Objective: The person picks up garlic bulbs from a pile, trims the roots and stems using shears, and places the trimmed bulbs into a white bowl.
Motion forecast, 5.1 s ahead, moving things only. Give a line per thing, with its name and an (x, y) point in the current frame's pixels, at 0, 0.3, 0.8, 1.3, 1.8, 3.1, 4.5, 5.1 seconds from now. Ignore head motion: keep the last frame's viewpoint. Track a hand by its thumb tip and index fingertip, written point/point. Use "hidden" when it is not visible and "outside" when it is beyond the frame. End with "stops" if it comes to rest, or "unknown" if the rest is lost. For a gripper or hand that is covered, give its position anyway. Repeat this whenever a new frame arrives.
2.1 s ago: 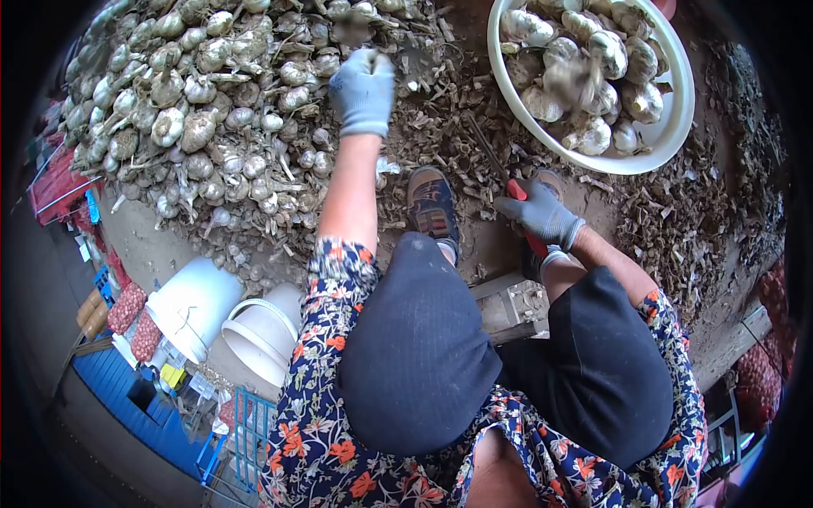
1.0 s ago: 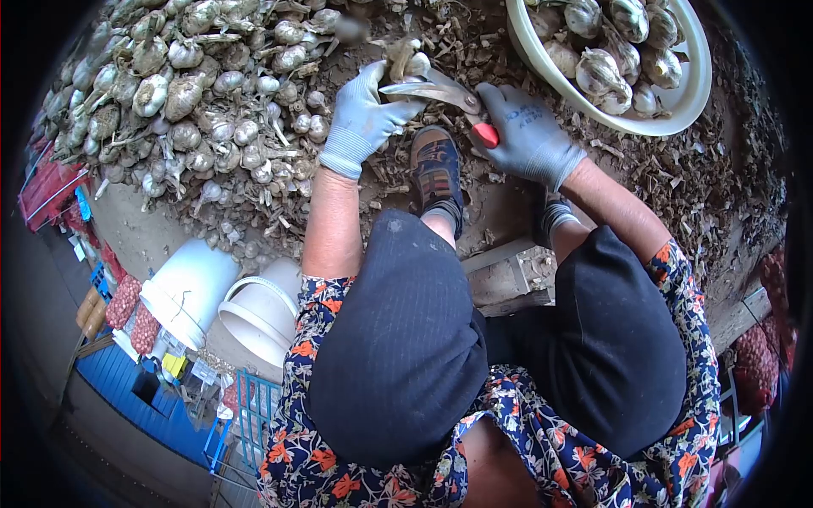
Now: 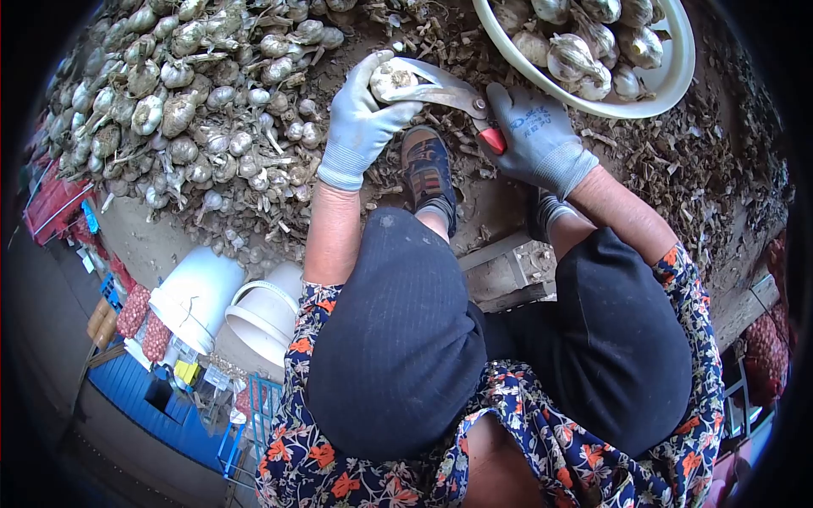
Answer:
red-handled shears: (478, 107) (481, 114) (498, 126) (480, 110) (444, 98) (505, 125) (485, 111) (496, 123)
garlic bulb: (393, 83) (400, 85) (580, 21) stops
garlic bulb: hidden hidden (286, 35) (287, 45) (355, 84) hidden hidden hidden
garlic bulb: hidden hidden hidden hidden hidden (371, 34) (407, 77) (413, 95)
left hand: (416, 103)/(391, 55) (423, 106)/(410, 66) (411, 38)/(369, 11) (312, 49)/(277, 35) (387, 97)/(357, 60) (402, 44)/(378, 47) (439, 108)/(404, 64) (436, 126)/(411, 80)
right hand: (486, 133)/(501, 101) (491, 141)/(506, 117) (505, 148)/(520, 137) (489, 134)/(501, 117) (449, 129)/(467, 97) (494, 152)/(511, 166) (493, 146)/(506, 119) (503, 149)/(514, 121)

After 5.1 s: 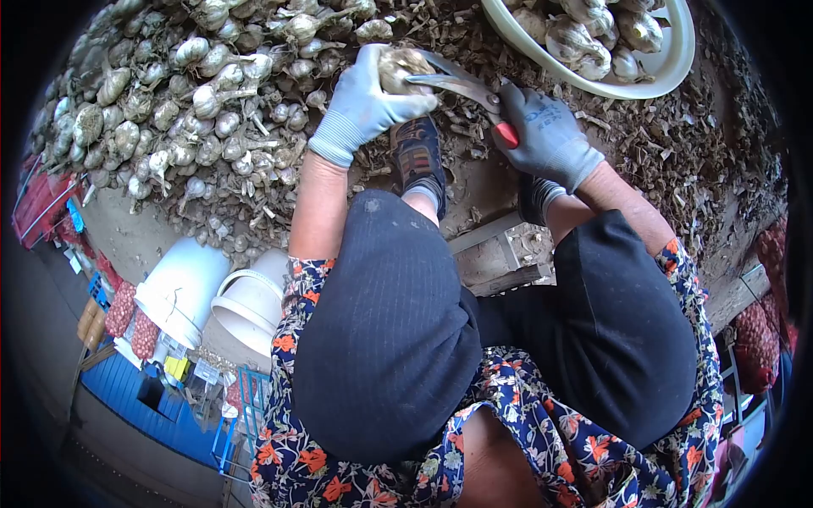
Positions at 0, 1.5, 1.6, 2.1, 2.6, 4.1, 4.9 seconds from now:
red-handled shears: (492, 100) (501, 105) (501, 106) (446, 83) (479, 123) (481, 99) (497, 107)
garlic bulb: (405, 71) outside stops
garlic bulb: hidden hidden hidden (363, 43) (359, 50) (397, 55) (399, 74)
left hand: (430, 101)/(404, 55) outside (341, 12)/(314, 0) (381, 57)/(343, 30) (349, 61)/(357, 42) (423, 77)/(382, 35) (417, 104)/(416, 57)
right hand: (498, 127)/(510, 99) (489, 132)/(504, 147) (490, 132)/(502, 144) (438, 116)/(460, 96) (473, 152)/(488, 134) (482, 132)/(498, 101) (506, 134)/(516, 101)

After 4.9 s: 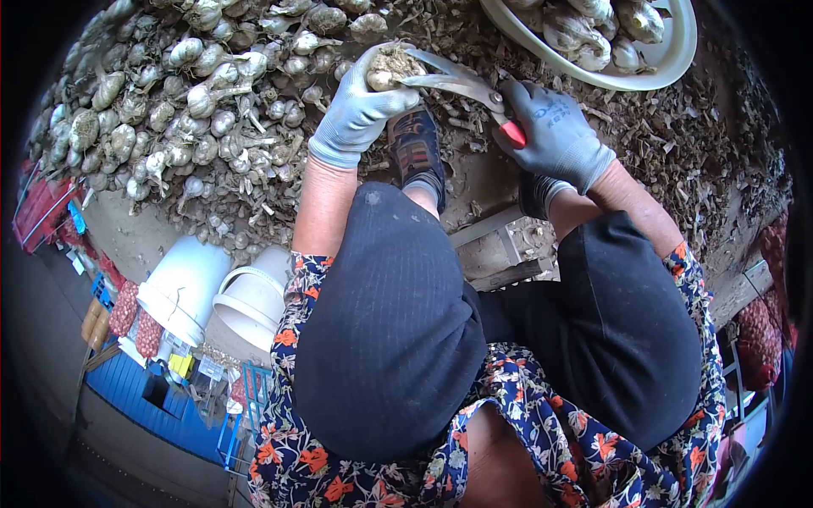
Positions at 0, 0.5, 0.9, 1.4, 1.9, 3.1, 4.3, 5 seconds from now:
red-handled shears: (494, 99) (499, 103) (497, 108) (512, 111) (511, 109) (472, 75) (464, 97) (456, 86)
garlic bulb: (391, 69) (384, 64) (413, 77) (395, 68) (675, 6) stops
garlic bulb: (368, 27) (368, 27) (368, 27) (368, 27) hidden (392, 49) (392, 64) (378, 41)
left hand: (411, 98)/(410, 50) (413, 88)/(402, 39) (436, 111)/(427, 56) (431, 79)/(399, 43) outside (421, 80)/(385, 31) (414, 79)/(382, 53) (403, 60)/(354, 42)
right hand: (504, 127)/(513, 94) (506, 137)/(516, 102) (508, 135)/(518, 104) (511, 130)/(525, 120) (507, 126)/(521, 116) (484, 96)/(494, 68) (480, 124)/(495, 104) (457, 126)/(488, 99)

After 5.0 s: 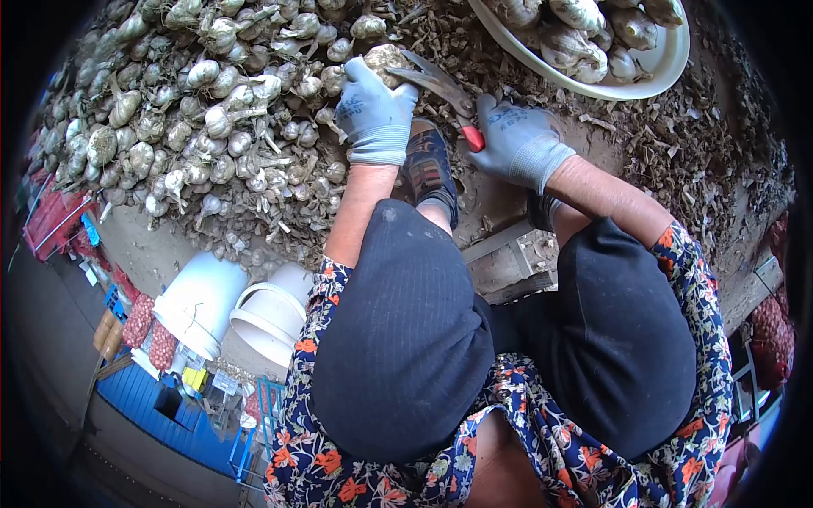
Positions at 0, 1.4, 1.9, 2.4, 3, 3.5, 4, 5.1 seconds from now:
red-handled shears: (462, 105) (495, 86) (470, 109) (497, 112) (502, 110) (472, 88) (482, 104) (487, 95)
garlic bulb: (386, 65) (389, 72) (384, 84) outside hidden hidden hidden hidden
garlic bulb: (368, 28) (368, 28) (368, 28) (369, 26) (370, 24) (402, 63) (375, 61) (387, 65)
left hand: (411, 81)/(363, 66) (406, 91)/(390, 52) (364, 74)/(384, 89) unknown
right hand: (465, 144)/(493, 117) (492, 108)/(510, 97) (464, 146)/(476, 132) (495, 142)/(504, 147) (500, 137)/(512, 138) (473, 112)/(485, 94) (493, 133)/(503, 106) (496, 132)/(508, 108)

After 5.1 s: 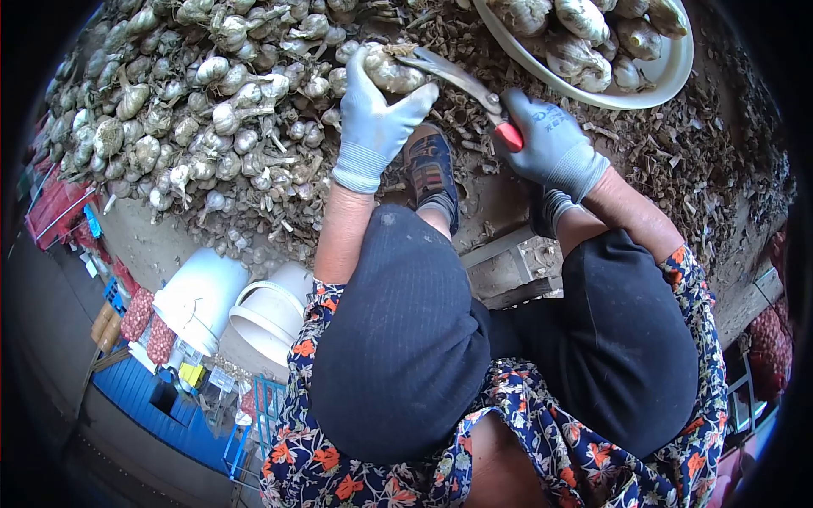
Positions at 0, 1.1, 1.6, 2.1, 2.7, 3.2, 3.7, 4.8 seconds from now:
red-handled shears: (492, 102) (507, 118) (500, 123) (517, 121) (498, 119) (508, 132) (511, 107) (498, 127)
garlic bulb: (395, 69) (422, 103) (451, 109) outside hidden hidden hidden hidden
garlic bulb: hidden (394, 59) (394, 59) (394, 59) (411, 59) (400, 58) (395, 72) (425, 90)
left hand: (435, 88)/(384, 49) (442, 121)/(444, 94) (469, 123)/(463, 98) outside (419, 79)/(402, 43) (411, 81)/(394, 40) (410, 92)/(384, 43) (460, 114)/(436, 82)
right hand: (500, 138)/(512, 115) (510, 140)/(521, 123) (504, 145)/(515, 130) (510, 145)/(521, 141) (496, 144)/(510, 132) (503, 151)/(516, 143) (515, 135)/(521, 101) (506, 154)/(516, 128)

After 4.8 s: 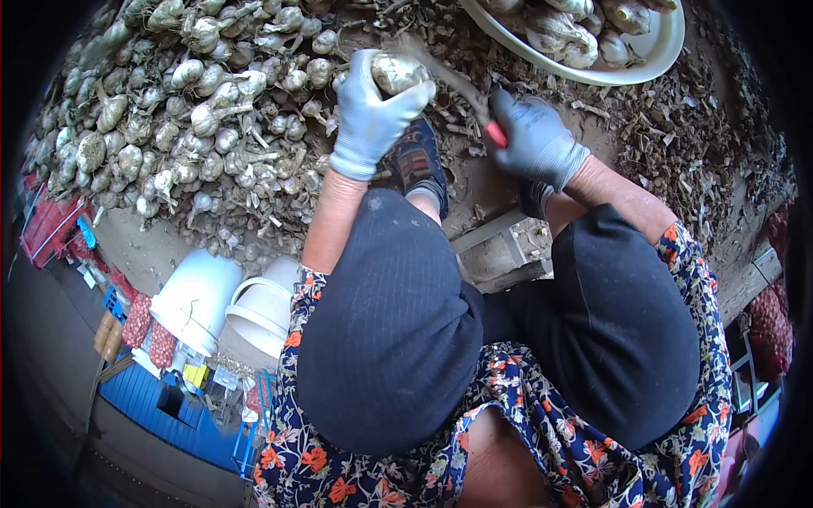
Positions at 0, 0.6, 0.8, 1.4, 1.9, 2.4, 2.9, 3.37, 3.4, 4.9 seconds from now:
red-handled shears: (480, 108) (503, 108) (507, 108) (491, 110) (451, 99) (479, 97) (458, 106) (504, 115) (506, 117) (452, 102)
garlic bulb: hidden hidden hidden (346, 83) (355, 79) (363, 74) (403, 88) hidden hidden hidden
right hand: (490, 135)/(500, 108) (507, 129)/(524, 116) (510, 127)/(524, 116) (494, 129)/(507, 119) (465, 124)/(472, 94) (481, 120)/(492, 106) (455, 134)/(476, 114) (498, 138)/(512, 136) (496, 136)/(510, 134) (470, 131)/(469, 93)

